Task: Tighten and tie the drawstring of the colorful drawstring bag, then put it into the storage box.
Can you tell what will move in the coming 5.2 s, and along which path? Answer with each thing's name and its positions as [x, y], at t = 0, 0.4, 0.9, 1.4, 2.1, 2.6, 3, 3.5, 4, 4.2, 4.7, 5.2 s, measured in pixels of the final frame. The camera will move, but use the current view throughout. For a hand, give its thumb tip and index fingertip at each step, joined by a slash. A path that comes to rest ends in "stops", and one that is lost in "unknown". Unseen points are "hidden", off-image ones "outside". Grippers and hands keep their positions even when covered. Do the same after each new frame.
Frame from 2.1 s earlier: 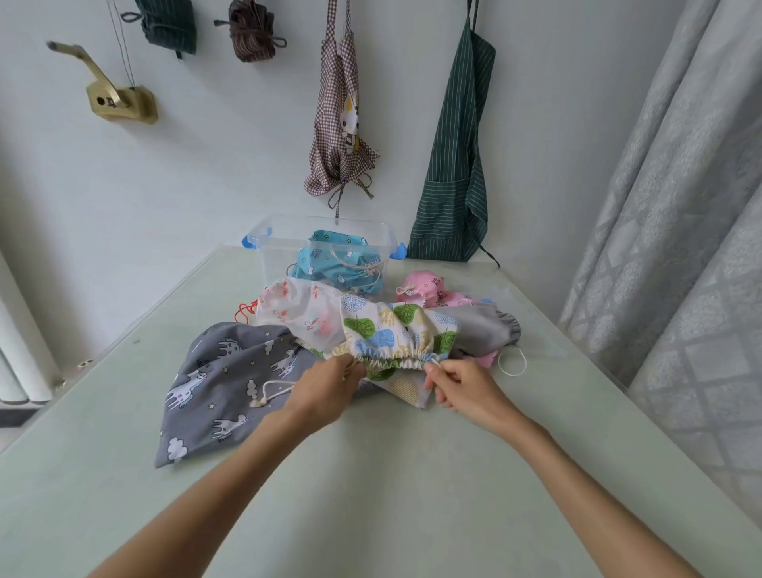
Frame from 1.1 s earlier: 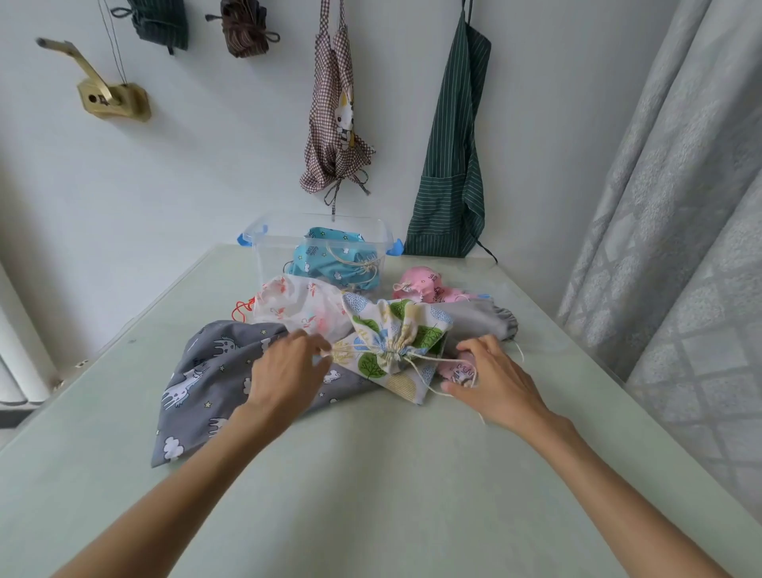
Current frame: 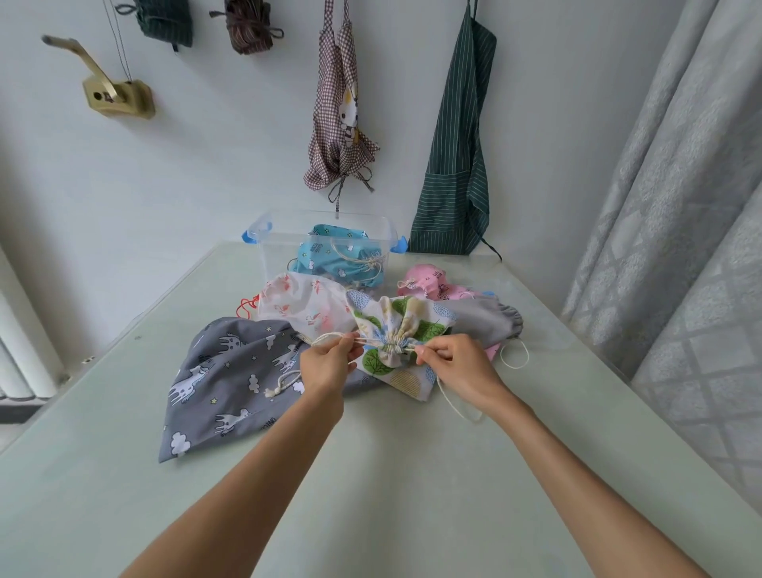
colorful tree-print drawstring bag: [395, 343] [397, 343] [404, 345] [405, 344] [410, 347] [401, 357] [404, 353] [399, 345] [400, 347] [395, 351] [398, 356] [400, 356]
left hand: [351, 335]/[360, 333] [348, 311]/[365, 312] [366, 281]/[387, 285] [369, 296]/[388, 301] [418, 311]/[427, 333] [385, 307]/[399, 323] [383, 304]/[401, 316] [372, 284]/[382, 302] [384, 296]/[391, 310] [388, 301]/[393, 298] [391, 315]/[393, 303] [378, 305]/[381, 296]
right hand: [417, 347]/[416, 363] [419, 332]/[420, 350] [414, 345]/[411, 361] [420, 351]/[420, 371] [334, 226]/[338, 264] [373, 296]/[396, 320] [380, 284]/[380, 295] [461, 286]/[466, 291] [403, 303]/[404, 303] [391, 328]/[392, 325] [381, 316]/[381, 298] [384, 312]/[384, 317]

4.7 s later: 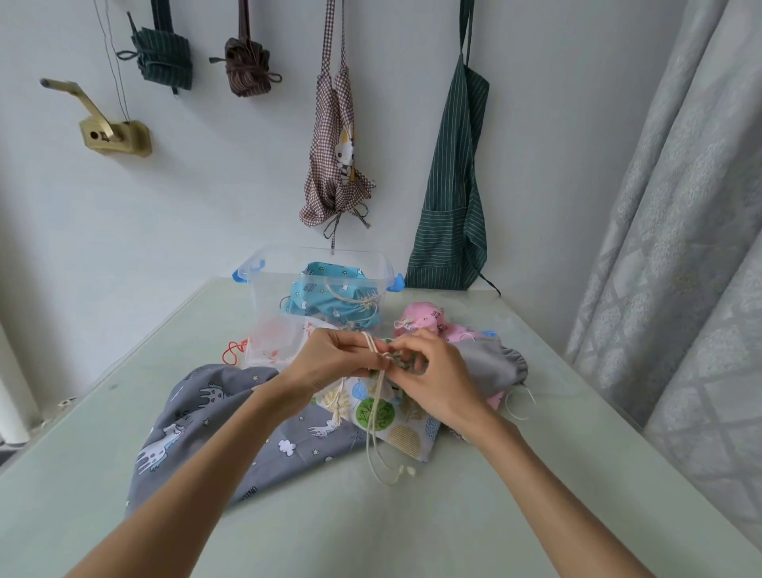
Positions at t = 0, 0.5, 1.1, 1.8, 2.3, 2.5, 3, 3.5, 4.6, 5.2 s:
colorful tree-print drawstring bag: [395, 412] [398, 410] [391, 411] [390, 411] [393, 405] [393, 406] [394, 399] stops
left hand: [388, 366]/[389, 354] [374, 352]/[377, 344] [367, 358]/[373, 350] [371, 327]/[378, 347] [359, 323]/[362, 347] [362, 327]/[365, 348] [356, 320]/[364, 341] [347, 315]/[355, 336] [353, 320]/[356, 343] [355, 318]/[364, 341]
right hand: [377, 367]/[377, 347] [380, 361]/[379, 367] [370, 361]/[368, 354] [398, 345]/[392, 340] [377, 352]/[377, 344] [372, 363]/[372, 352] [380, 343]/[384, 342] [387, 335]/[389, 330] [392, 330]/[395, 315] [421, 358]/[406, 314]

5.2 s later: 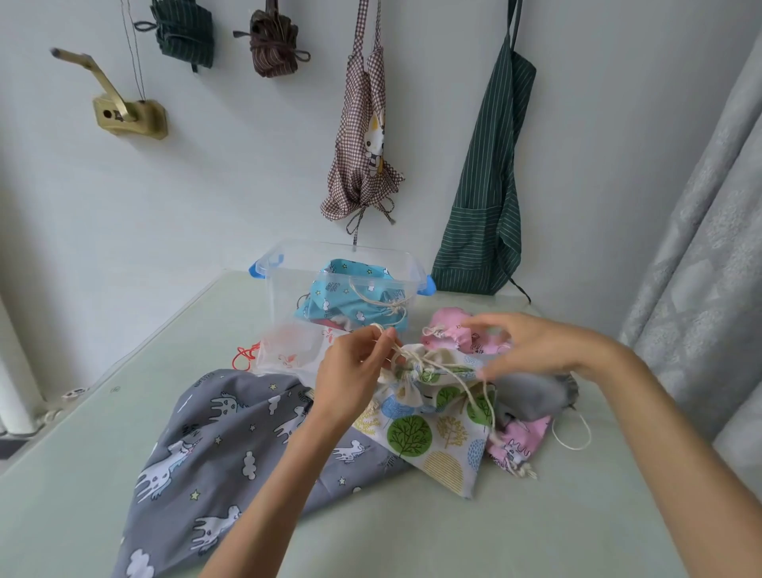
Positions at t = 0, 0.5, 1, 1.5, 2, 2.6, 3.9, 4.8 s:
left hand: [392, 326]/[402, 353] [391, 325]/[408, 342] [366, 322]/[381, 357] [394, 353]/[392, 362] [361, 313]/[378, 324] [430, 393]/[424, 411] [400, 376]/[403, 371] [399, 347]/[392, 342]
right hand: [468, 377]/[448, 323] [432, 344]/[431, 347] [429, 355]/[432, 364] [426, 350]/[426, 356] [424, 368]/[420, 388] [397, 301]/[407, 346] [431, 356]/[417, 345] [399, 350]/[388, 344]

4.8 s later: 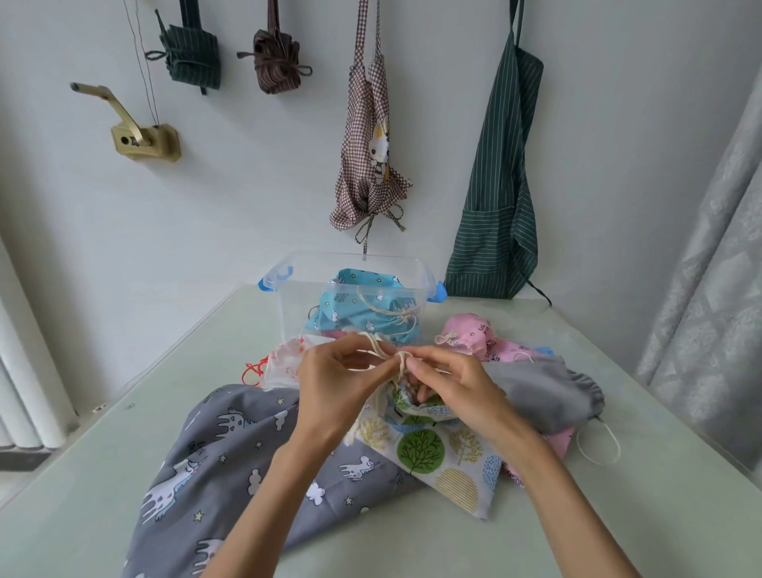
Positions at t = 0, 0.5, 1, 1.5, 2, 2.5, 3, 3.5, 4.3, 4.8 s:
colorful tree-print drawstring bag: [435, 443] [427, 432] [429, 430] [436, 433] [435, 408] [451, 413] [427, 430] [436, 345] [379, 289] [360, 293]
translucent drawstring bag with red cord: [289, 362] [289, 362] [289, 362] [289, 362] [337, 379] [330, 398] [323, 370] [311, 399] stops
left hand: [404, 358]/[396, 354] [379, 342]/[370, 356] [390, 344]/[382, 356] [367, 417]/[405, 333] [391, 305]/[379, 319] [437, 348]/[409, 363] [366, 421]/[362, 375] [402, 388]/[409, 290] [361, 280]/[352, 276] [333, 281]/[336, 278]
right hand: [404, 362]/[392, 356] [442, 356]/[444, 354] [452, 335]/[471, 381] [438, 415]/[467, 353] [467, 352]/[458, 345] [504, 331]/[492, 307] [424, 476]/[418, 390] [465, 327]/[435, 289] [396, 280]/[392, 283] [396, 295]/[389, 291]

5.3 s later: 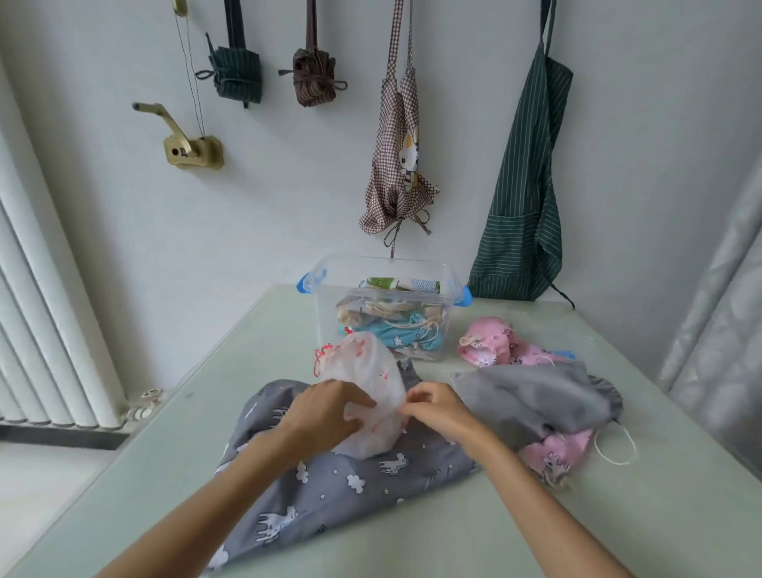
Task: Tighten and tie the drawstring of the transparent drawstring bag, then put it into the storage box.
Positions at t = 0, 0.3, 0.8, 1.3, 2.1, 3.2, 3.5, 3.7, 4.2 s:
translucent drawstring bag with red cord: [363, 391] [432, 451] [434, 356] [447, 409] [453, 427] [448, 423] [448, 417] [447, 420] [442, 415]
left hand: [362, 416]/[376, 397] [442, 475]/[447, 455] [404, 292]/[416, 291] [419, 428]/[432, 416] [369, 460]/[356, 474] [444, 477]/[423, 470] [411, 487]/[404, 480] [398, 460]/[397, 462] [413, 453]/[433, 477]
right hand: [395, 411]/[400, 409] [432, 383]/[439, 391] [455, 320]/[462, 294] [461, 426]/[453, 428] [607, 437]/[640, 473] [479, 477]/[496, 481] [492, 472]/[500, 495] [481, 484]/[492, 505] [457, 472]/[465, 494]

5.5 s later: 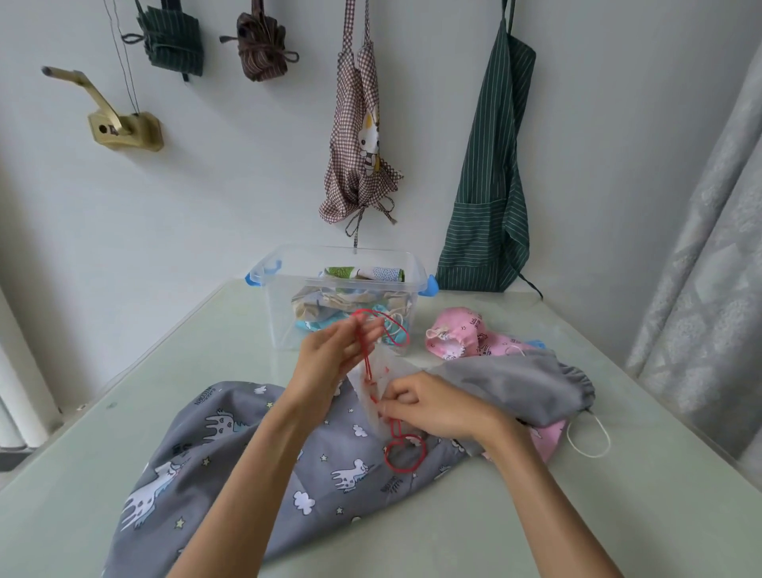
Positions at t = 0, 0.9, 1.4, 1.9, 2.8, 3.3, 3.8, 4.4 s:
translucent drawstring bag with red cord: [383, 387] [423, 412] [414, 398] [406, 383] [398, 380] [401, 386] [400, 372] [403, 362]
left hand: [355, 318]/[371, 316] [438, 388]/[437, 414] [409, 358]/[415, 387] [393, 352]/[406, 348] [381, 345]/[384, 330] [391, 334]/[394, 326] [380, 318]/[395, 311] [338, 289]/[355, 286]
right hand: [373, 405]/[379, 417] [402, 314]/[388, 335] [439, 352]/[434, 366] [439, 338]/[439, 354] [395, 365]/[395, 362] [393, 350]/[385, 355] [436, 318]/[431, 333] [480, 288]/[475, 295]

